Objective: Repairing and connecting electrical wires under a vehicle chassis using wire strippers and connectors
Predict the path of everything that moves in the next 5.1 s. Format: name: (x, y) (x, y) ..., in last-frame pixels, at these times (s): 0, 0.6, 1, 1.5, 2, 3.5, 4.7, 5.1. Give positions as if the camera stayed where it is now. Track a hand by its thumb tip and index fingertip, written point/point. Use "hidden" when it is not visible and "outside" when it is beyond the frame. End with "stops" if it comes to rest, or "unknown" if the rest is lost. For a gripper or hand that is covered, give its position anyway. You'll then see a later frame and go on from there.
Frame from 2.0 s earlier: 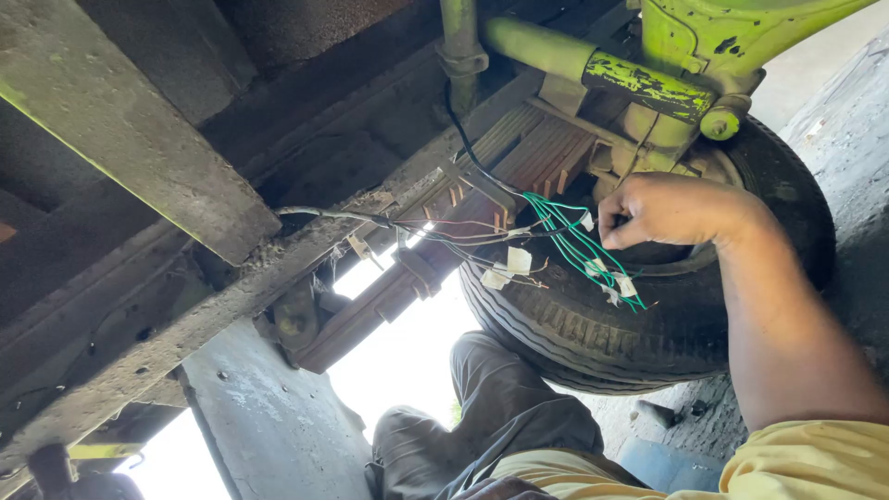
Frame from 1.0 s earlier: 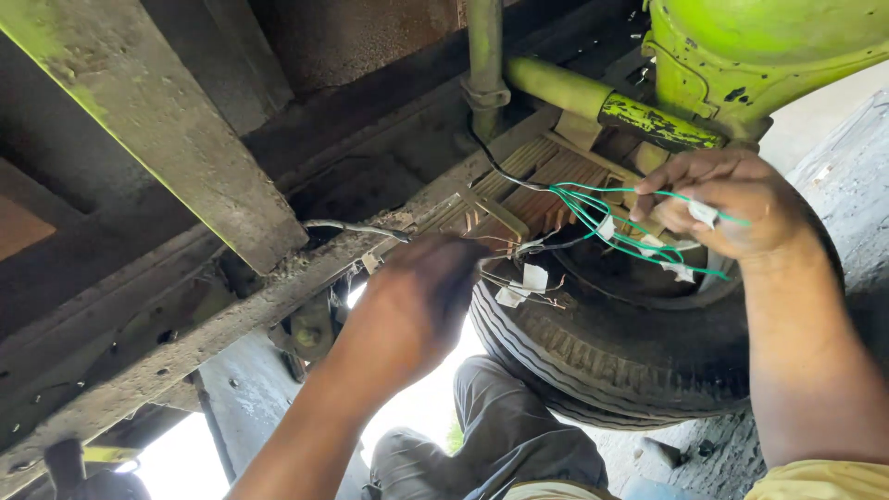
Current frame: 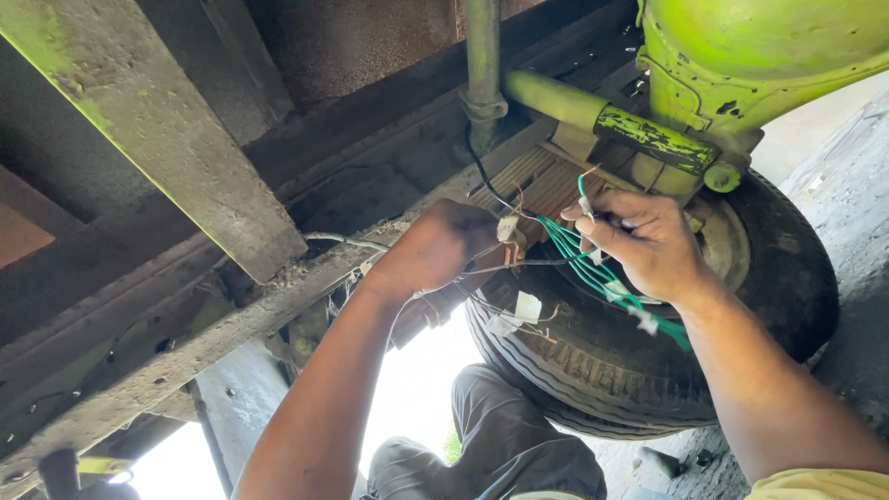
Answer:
green wire bundle with white tags: (586, 267) (564, 286) (564, 284) (563, 287) (562, 297) (567, 253) (579, 289) (578, 295)
gray wire harness with stripped ends: (378, 247) (390, 249) (397, 249) (407, 248) (401, 255) stops
left hand: (494, 246)/(493, 240) (520, 237)/(485, 202) (532, 231)/(519, 204) (537, 257)/(542, 226) (535, 244)/(538, 250) (531, 248)/(530, 243) (535, 236)/(538, 257) (540, 236)/(543, 257)
right hand: (570, 230)/(568, 229) (539, 248)/(542, 232) (543, 237)/(548, 236) (552, 236)/(554, 239) (564, 251)/(554, 231) (559, 253)/(544, 242) (564, 249)/(551, 240) (553, 259)/(550, 238)

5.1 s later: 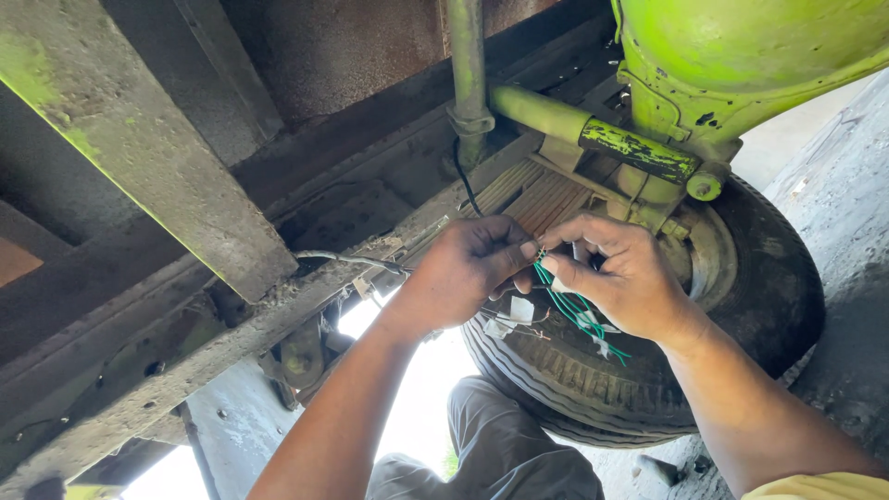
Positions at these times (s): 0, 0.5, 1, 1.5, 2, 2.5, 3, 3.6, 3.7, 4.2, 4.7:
green wire bundle with white tags: (569, 303) (571, 304) (573, 302) (577, 303) (542, 260) (575, 303) (568, 304) (566, 308) (565, 307) (572, 313) (582, 319)
left hand: (530, 247)/(533, 266) (530, 240)/(531, 262) (532, 240)/(534, 258) (535, 241)/(531, 259) (531, 237)/(532, 255) (528, 248)/(532, 253) (533, 261)/(534, 253) (521, 283)/(517, 229) (524, 287)/(522, 246) (524, 264)/(527, 253) (521, 271)/(519, 262)
right hand: (544, 268)/(540, 247) (547, 255)/(548, 241) (548, 260)/(547, 243) (545, 266)/(542, 246) (553, 253)/(539, 248) (554, 250)/(546, 249) (541, 271)/(543, 262) (540, 253)/(549, 252) (536, 260)/(550, 253) (547, 262)/(547, 258) (542, 268)/(548, 254)

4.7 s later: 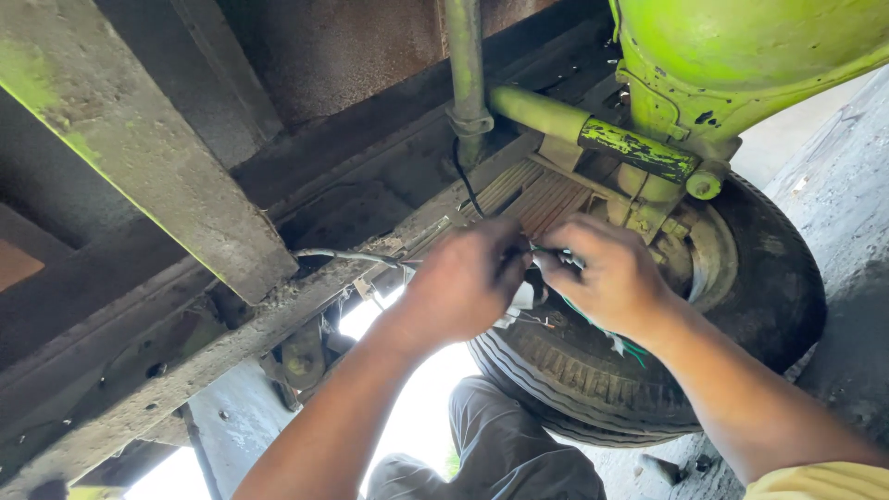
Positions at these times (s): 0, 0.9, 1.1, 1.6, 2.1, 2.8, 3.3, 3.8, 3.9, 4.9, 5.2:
green wire bundle with white tags: (583, 314) (577, 300) (539, 240) (575, 303) (593, 317) (561, 259) (561, 264) (553, 262) (552, 264) (549, 261) (567, 282)
left hand: (522, 266)/(520, 258) (529, 264)/(534, 260) (519, 268)/(526, 257) (521, 261)/(523, 256) (524, 273)/(525, 271) (526, 267)/(522, 250) (525, 265)/(515, 262) (529, 261)/(516, 259) (529, 267)/(515, 261) (524, 241)/(526, 242) (510, 216)/(510, 215)
right hand: (543, 263)/(549, 250) (547, 265)/(546, 256) (532, 269)/(538, 274) (539, 279)/(538, 264) (540, 289)/(534, 277) (539, 258)/(547, 251) (537, 263)/(545, 255) (538, 261)/(548, 255) (529, 268)/(542, 249) (534, 254)/(538, 250) (521, 221)/(527, 213)

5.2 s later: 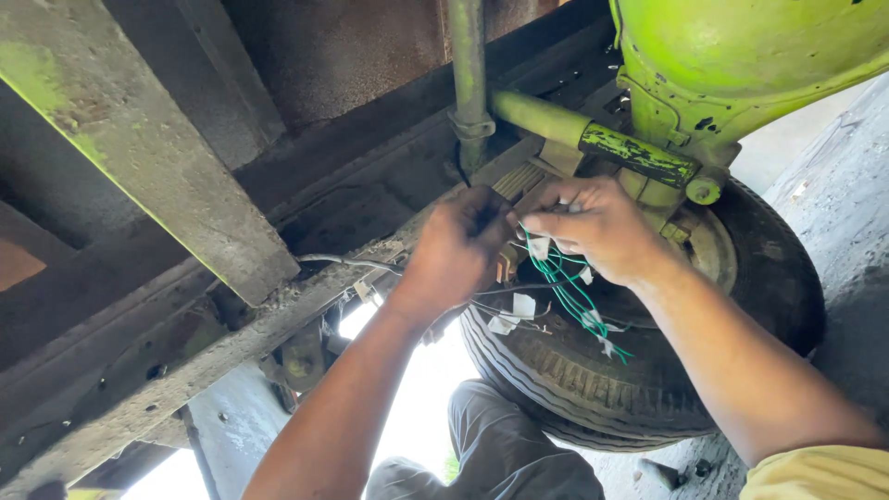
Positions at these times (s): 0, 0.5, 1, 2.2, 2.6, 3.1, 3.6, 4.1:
green wire bundle with white tags: (567, 286) (565, 291) (588, 321) (603, 343) (564, 305) (569, 310) (525, 248) (558, 285)
left hand: (511, 221)/(511, 220) (524, 230)/(520, 226) (515, 231)/(504, 222) (518, 258)/(505, 247) (513, 261)/(509, 250) (510, 251)/(499, 244) (504, 257)/(514, 273) (489, 236)/(493, 240)
right hand: (521, 225)/(527, 217) (526, 254)/(530, 236) (529, 235)/(530, 226) (536, 264)/(541, 254) (528, 268)/(525, 261) (527, 259)/(525, 251) (522, 246)/(525, 258) (560, 252)/(568, 204)

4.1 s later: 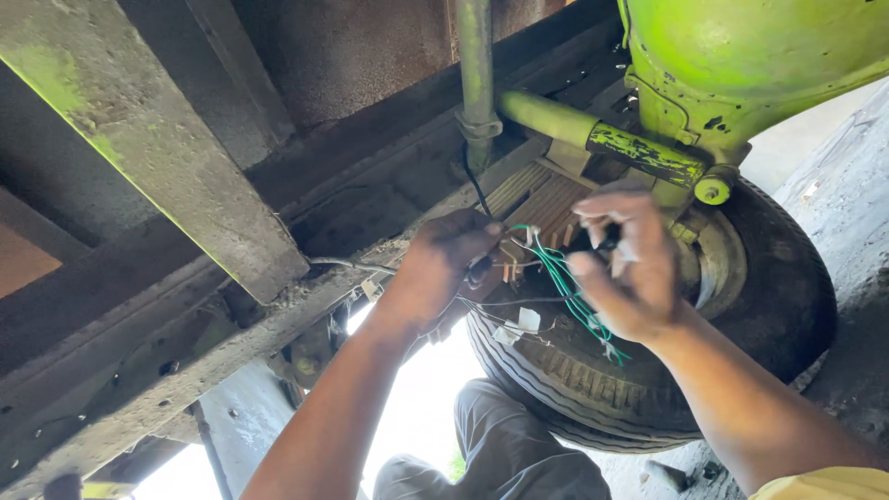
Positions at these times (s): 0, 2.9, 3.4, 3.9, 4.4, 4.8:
green wire bundle with white tags: (567, 285) (563, 281) (563, 281) (550, 254) (551, 254) (547, 235)
gray wire harness with stripped ends: (389, 271) (413, 289) (413, 289) (361, 260) stops
orange-handled needle-nose pliers: hidden (452, 456) (616, 285) (512, 285) (515, 274) (519, 275)
black electrical tape roll: hidden hidden (486, 251) (437, 219) hidden hidden
left hand: (498, 236)/(501, 240) (390, 493)/(405, 460) (511, 256)/(512, 261) (459, 215)/(450, 207) (474, 237)/(467, 229) (476, 244)/(477, 256)
right hand: (569, 253)/(578, 204) (462, 459)/(452, 440) (582, 322)/(577, 310) (526, 334)/(513, 333) (528, 323)/(515, 324) (521, 296)/(515, 274)

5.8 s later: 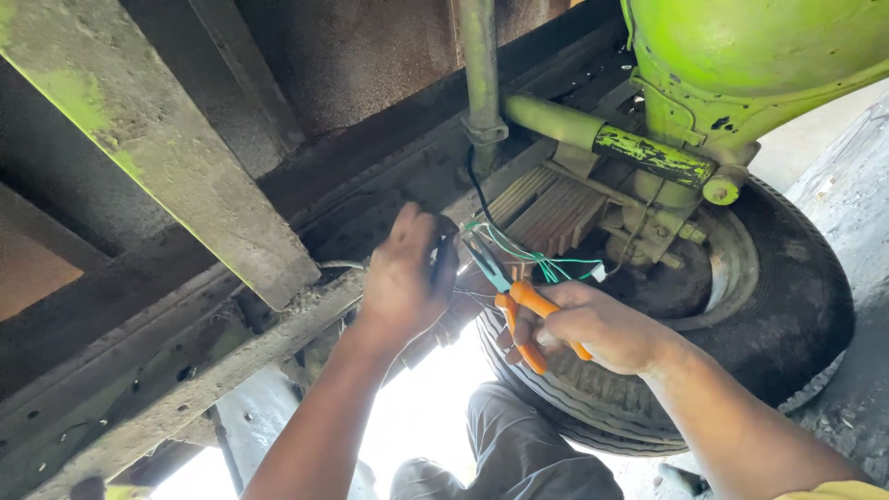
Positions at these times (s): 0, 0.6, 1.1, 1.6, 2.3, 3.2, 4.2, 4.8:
green wire bundle with white tags: (542, 260) (549, 265) (552, 259) (565, 258) (533, 252) (572, 290) (548, 262) (548, 264)
gray wire harness with stripped ends: (356, 265) (368, 263) (365, 264) (368, 265) (466, 294) (457, 296) (403, 278) (407, 277)
orange-handled needle-nose pliers: (513, 296) (521, 298) (514, 281) (516, 287) (545, 289) hidden hidden hidden
black electrical tape roll: (442, 243) hidden hidden hidden (425, 266) (453, 243) (564, 282) (560, 288)
left hand: (456, 242)/(447, 241) (471, 269)/(458, 275) (464, 252)/(457, 246) (468, 268)/(467, 270) (435, 239)/(435, 239) (430, 216)/(469, 218) (524, 261)/(544, 273) (544, 290)/(546, 294)
right hand: (546, 334)/(517, 336) (559, 336)/(546, 343) (530, 329)/(527, 318) (527, 306)/(525, 286) (562, 320)/(550, 317) (487, 429)/(476, 423) (558, 315)/(572, 270) (566, 316)/(573, 274)

